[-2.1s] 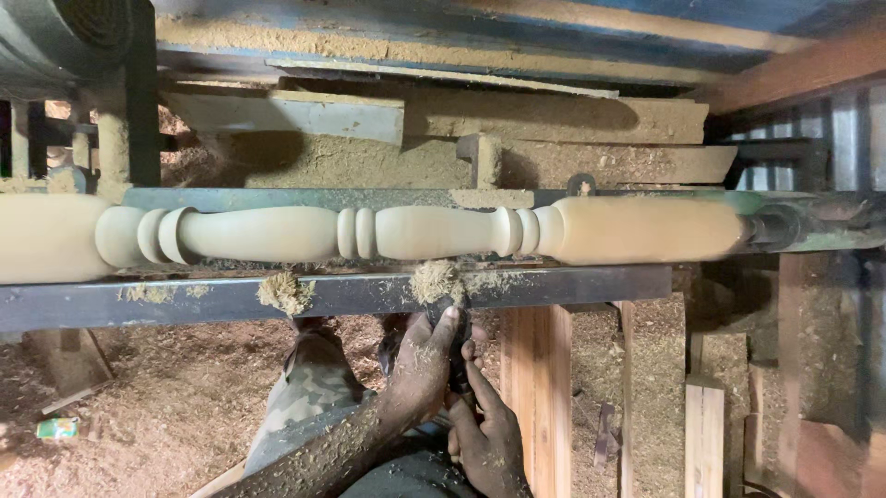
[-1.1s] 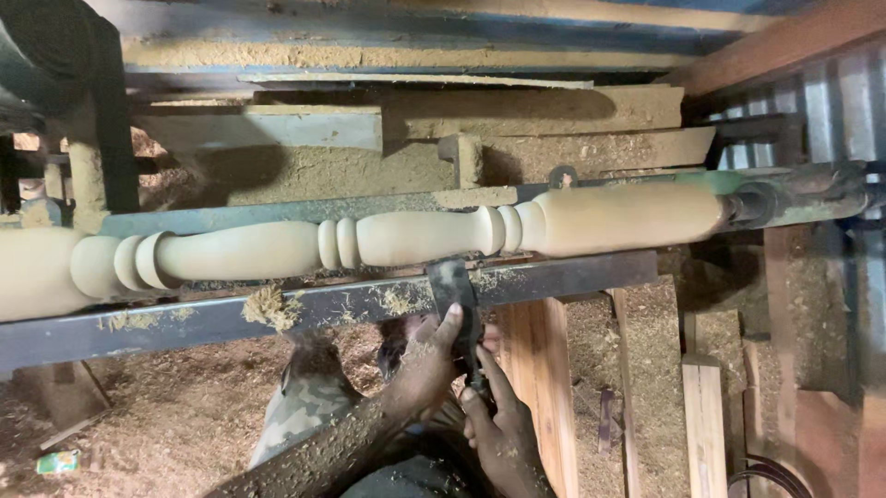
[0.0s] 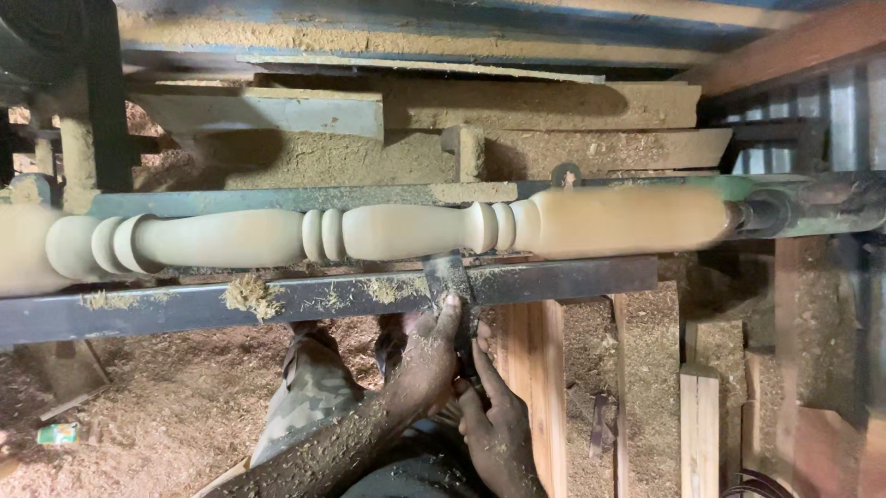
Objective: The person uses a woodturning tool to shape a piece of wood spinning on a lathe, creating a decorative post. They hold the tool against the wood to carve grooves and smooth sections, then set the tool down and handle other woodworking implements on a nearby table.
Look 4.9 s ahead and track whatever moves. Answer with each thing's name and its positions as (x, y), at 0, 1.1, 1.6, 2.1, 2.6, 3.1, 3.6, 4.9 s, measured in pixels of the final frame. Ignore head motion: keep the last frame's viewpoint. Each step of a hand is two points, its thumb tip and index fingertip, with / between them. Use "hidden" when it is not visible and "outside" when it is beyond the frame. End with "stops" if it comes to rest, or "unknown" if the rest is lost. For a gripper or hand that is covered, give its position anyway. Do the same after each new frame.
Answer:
wide flat chisel with wooden handle: (461, 332) (446, 333) (442, 334) (438, 336) (436, 337) (438, 336) (449, 336) (459, 331)
left hand: (450, 299)/(475, 327) (436, 299)/(460, 328) (430, 302)/(454, 327) (426, 304)/(446, 320) (424, 304)/(450, 331) (428, 303)/(445, 324) (438, 301)/(458, 325) (449, 296)/(470, 328)
right hand: (464, 390)/(481, 340) (449, 393)/(467, 339) (438, 392)/(457, 343) (433, 391)/(456, 341) (429, 392)/(452, 344) (436, 393)/(458, 348) (443, 391)/(464, 337) (458, 389)/(479, 332)

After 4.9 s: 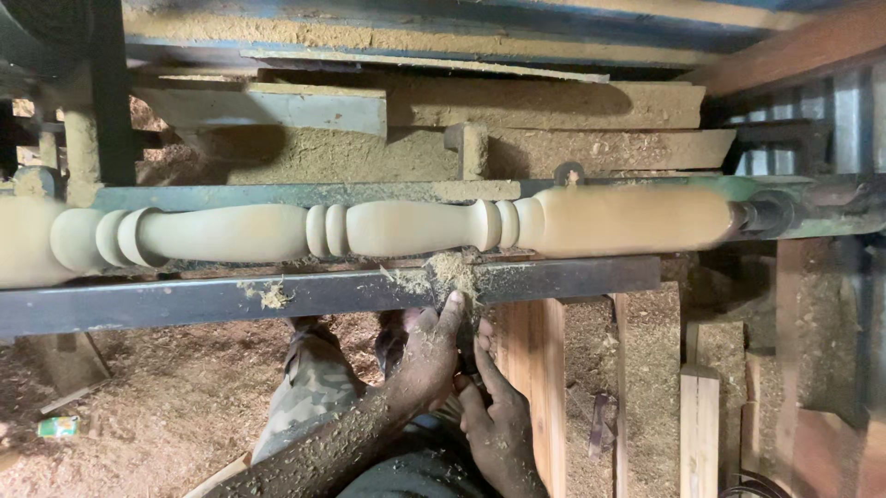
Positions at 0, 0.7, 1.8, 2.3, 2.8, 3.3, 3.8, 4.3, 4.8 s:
wide flat chisel with wooden handle: (465, 329) (457, 334) (429, 339) (421, 340) (413, 340) (404, 339) (395, 338) (387, 339) (376, 339)
left hand: (455, 295)/(477, 326) (444, 300)/(467, 327) (415, 305)/(434, 328) (406, 306)/(425, 327) (400, 306)/(421, 328) (390, 303)/(415, 339) (383, 304)/(407, 343) (377, 304)/(401, 346) (369, 306)/(391, 353)
right hand: (463, 388)/(485, 331) (452, 390)/(474, 335) (419, 397)/(444, 350) (410, 396)/(437, 353) (400, 397)/(430, 347) (391, 397)/(421, 352) (379, 394)/(413, 353) (365, 394)/(406, 352) (353, 395)/(392, 354)

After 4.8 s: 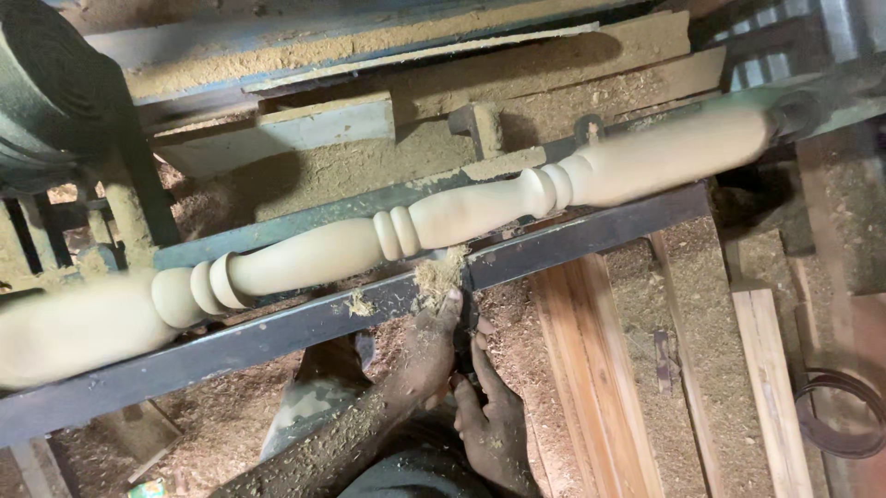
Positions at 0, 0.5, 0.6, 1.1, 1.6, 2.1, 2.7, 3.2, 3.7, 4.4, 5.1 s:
wide flat chisel with wooden handle: (462, 325) (451, 329) (452, 331) (464, 329) (475, 324) (484, 318) (504, 312) (508, 311) (511, 310) (499, 340) (449, 408)
left hand: (452, 295)/(481, 334) (445, 295)/(475, 332) (446, 295)/(475, 333) (453, 294)/(481, 330) (460, 294)/(485, 316) (470, 291)/(488, 302) (488, 286)/(511, 301) (495, 282)/(519, 297) (496, 278)/(524, 298) (378, 397)/(376, 396) outside/(123, 492)
right hand: (456, 382)/(477, 337) (442, 386)/(466, 339) (443, 388)/(465, 339) (458, 388)/(478, 336) (478, 385)/(491, 333) (496, 377)/(505, 328) (520, 372)/(521, 321) (527, 370)/(530, 321) (527, 363)/(530, 313) (546, 388)/(540, 356) (472, 413)/(462, 382)

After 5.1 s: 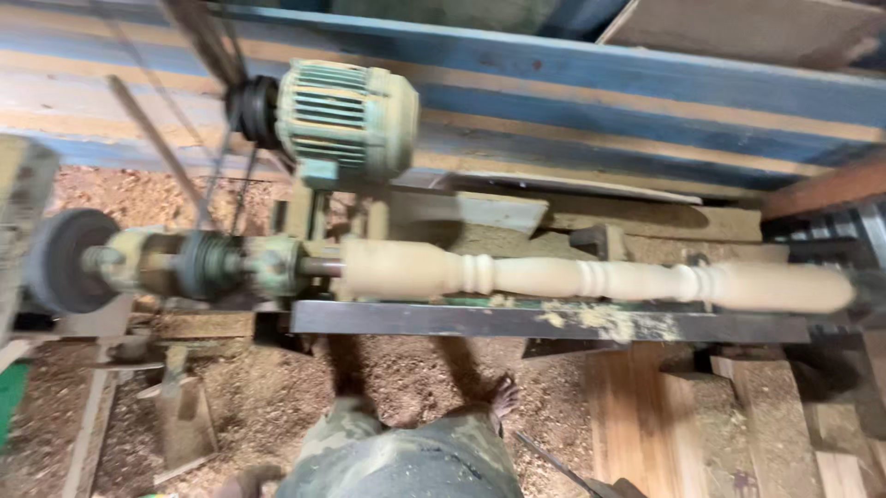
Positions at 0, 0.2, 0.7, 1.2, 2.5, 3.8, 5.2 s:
wide flat chisel with wooden handle: (561, 468) (428, 412) (120, 452) outside outside stops
left hand: (275, 455)/(272, 446) (279, 457)/(287, 434) (35, 487)/(78, 464) outside outside outside outside
right hand: (594, 471)/(581, 442) (469, 452)/(459, 418) (171, 496)/(130, 452) outside outside (113, 458)/(132, 454) outside

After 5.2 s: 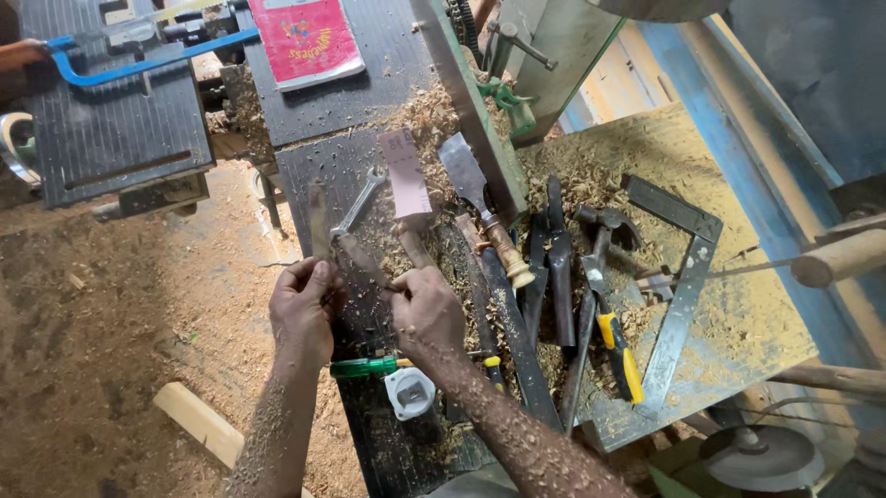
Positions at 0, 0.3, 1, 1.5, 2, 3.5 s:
pink-backed sandpaper piece: (406, 173) (406, 173) (406, 173) (406, 173) (406, 173) (494, 254)
narrow worn sandpaper strip: (320, 235) (341, 258) (343, 306) (389, 302) (345, 315) hidden
narrow worn sandpaper strip: (365, 261) (368, 236) (359, 233) (359, 233) hidden hidden
narrow worn sandpaper strip: (469, 232) (469, 232) (453, 234) (434, 268) (365, 244) hidden
narrow worn sandpaper strip: (417, 249) (417, 249) (417, 249) (417, 249) (412, 275) (539, 323)
left hand: (323, 265)/(323, 259) (344, 260)/(351, 254) (308, 247)/(362, 248) (408, 282)/(419, 272) (376, 294)/(378, 293) (492, 247)/(482, 261)
right hand: (386, 285)/(397, 291) (378, 305)/(382, 300) (457, 233)/(469, 246) (451, 221)/(448, 235) (435, 297)/(451, 288) (544, 392)/(595, 335)

